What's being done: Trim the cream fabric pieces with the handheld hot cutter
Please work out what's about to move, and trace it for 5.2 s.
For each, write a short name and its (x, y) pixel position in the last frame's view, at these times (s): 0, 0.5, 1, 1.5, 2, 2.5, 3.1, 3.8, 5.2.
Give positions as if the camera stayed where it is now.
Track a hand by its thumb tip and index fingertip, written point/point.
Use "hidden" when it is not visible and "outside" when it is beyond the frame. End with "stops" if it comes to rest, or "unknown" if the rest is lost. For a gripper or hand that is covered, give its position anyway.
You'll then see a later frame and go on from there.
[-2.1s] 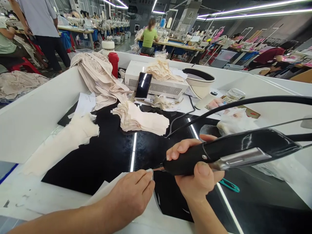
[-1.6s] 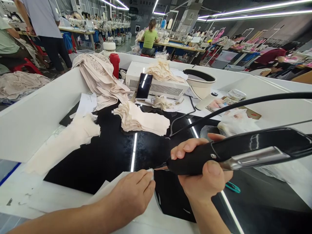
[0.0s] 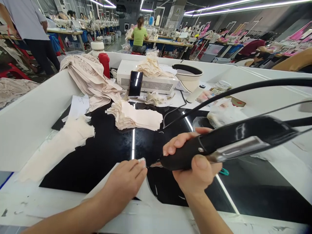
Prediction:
black handheld hot cutter: (224, 144) (293, 184) (309, 192) (236, 171) (239, 175) (233, 171) (251, 181) (246, 182) (254, 190)
cream fabric piece: (124, 182) (128, 182) (143, 191) (138, 186) (135, 184) (134, 183) (133, 183) (132, 182) (125, 181)
left hand: (138, 172)/(145, 169) (156, 189)/(153, 177) outside (151, 202)/(154, 190) (150, 200)/(152, 187) (150, 200)/(153, 187) (147, 198)/(150, 187) (148, 199)/(151, 187) (143, 198)/(147, 187)
right hand: (194, 151)/(198, 131) (238, 185)/(237, 156) (253, 194)/(254, 165) (212, 188)/(201, 160) (212, 186)/(206, 164) (205, 182)/(204, 162) (218, 189)/(216, 160) (214, 189)/(210, 163) (218, 199)/(215, 166)

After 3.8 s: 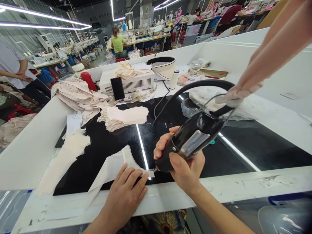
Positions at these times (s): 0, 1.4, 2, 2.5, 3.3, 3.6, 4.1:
black handheld hot cutter: (191, 139) (190, 142) (170, 135) (180, 137) (186, 141) (185, 142) (197, 140)
cream fabric piece: (116, 166) (112, 168) (107, 168) (108, 168) stops
left hand: (145, 184)/(149, 174) (142, 185)/(145, 175) (143, 183)/(146, 175) (142, 185)/(146, 175) (142, 185)/(144, 176) (140, 185)/(143, 174) (134, 173)/(144, 168)
right hand: (169, 151)/(171, 134) (169, 157)/(171, 135) (150, 145)/(156, 129) (159, 147)/(164, 130) (162, 155)/(167, 134) (162, 152)/(167, 135) (172, 151)/(177, 131)

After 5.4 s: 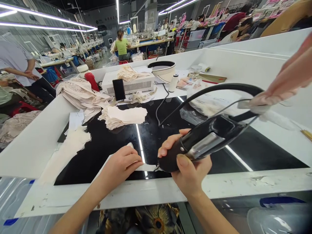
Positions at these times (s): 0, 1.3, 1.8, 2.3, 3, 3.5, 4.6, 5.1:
black handheld hot cutter: (201, 143) (196, 139) (192, 140) (183, 125) (186, 136) (180, 132) (174, 132) (172, 133)
cream fabric piece: (119, 164) (123, 162) (124, 162) (127, 175) (127, 170) (126, 172) (123, 178) (123, 181)
left hand: (141, 160)/(142, 163) (117, 167)/(130, 165) (113, 167)/(127, 164) (118, 178)/(126, 180) (136, 171)/(138, 174) (160, 198)/(159, 198) (137, 178)/(147, 165) (138, 175)/(143, 167)
right hand: (176, 151)/(181, 134) (173, 148)/(179, 131) (169, 147)/(176, 132) (163, 133)/(170, 121) (164, 145)/(170, 134) (162, 139)/(168, 130) (155, 141)/(160, 131) (153, 142)/(159, 132)

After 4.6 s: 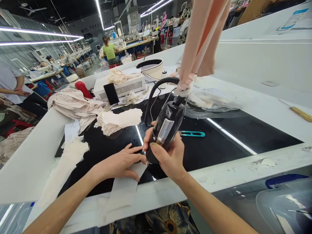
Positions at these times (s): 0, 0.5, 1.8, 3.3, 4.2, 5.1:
black handheld hot cutter: (165, 130) (163, 131) (165, 137) (158, 142) (160, 139) (163, 134)
left hand: (140, 181)/(148, 166) (140, 178)/(145, 168) (142, 179)/(148, 167) (141, 180)/(153, 163) (121, 172)/(130, 169) (127, 167)/(133, 162)
right hand: (148, 142)/(152, 131) (146, 143)/(151, 132) (148, 148)/(154, 131) (140, 156)/(146, 139) (143, 153)/(147, 133) (145, 148)/(150, 129)

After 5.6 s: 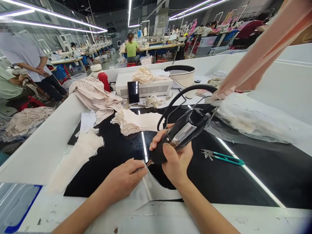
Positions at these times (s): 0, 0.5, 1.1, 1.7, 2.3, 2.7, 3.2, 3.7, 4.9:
black handheld hot cutter: (179, 134) (179, 135) (184, 139) (193, 145) (198, 151) (207, 156) (245, 178) (225, 167) (194, 162)
left hand: (142, 175)/(149, 172) (140, 175)/(148, 172) (138, 176)/(147, 174) (144, 184)/(149, 182) (142, 186)/(150, 184) (143, 187)/(149, 183) (158, 199)/(159, 194) (156, 198)/(160, 193) unknown
right hand: (161, 140)/(168, 129) (160, 139)/(167, 131) (164, 145)/(171, 136) (171, 154)/(176, 139) (174, 160)/(178, 145) (182, 163)/(185, 147) (210, 187)/(210, 158) (196, 178)/(198, 154) (154, 171)/(166, 151)

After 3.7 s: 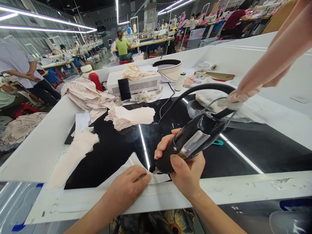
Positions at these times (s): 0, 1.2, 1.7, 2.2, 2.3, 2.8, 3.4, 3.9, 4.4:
black handheld hot cutter: hidden (189, 143) (227, 127) (223, 103) stops
cream fabric piece: (126, 172) hidden hidden (142, 163) (138, 161) (131, 117) (135, 117) (134, 115) (132, 115)
right hand: (170, 153)/(174, 135) (139, 154)/(152, 138) (176, 147)/(192, 131) (134, 164)/(133, 159) (134, 156)/(131, 159) (142, 112)/(137, 113) (143, 109)/(144, 107) (143, 118)/(138, 116) (131, 140)/(127, 142)

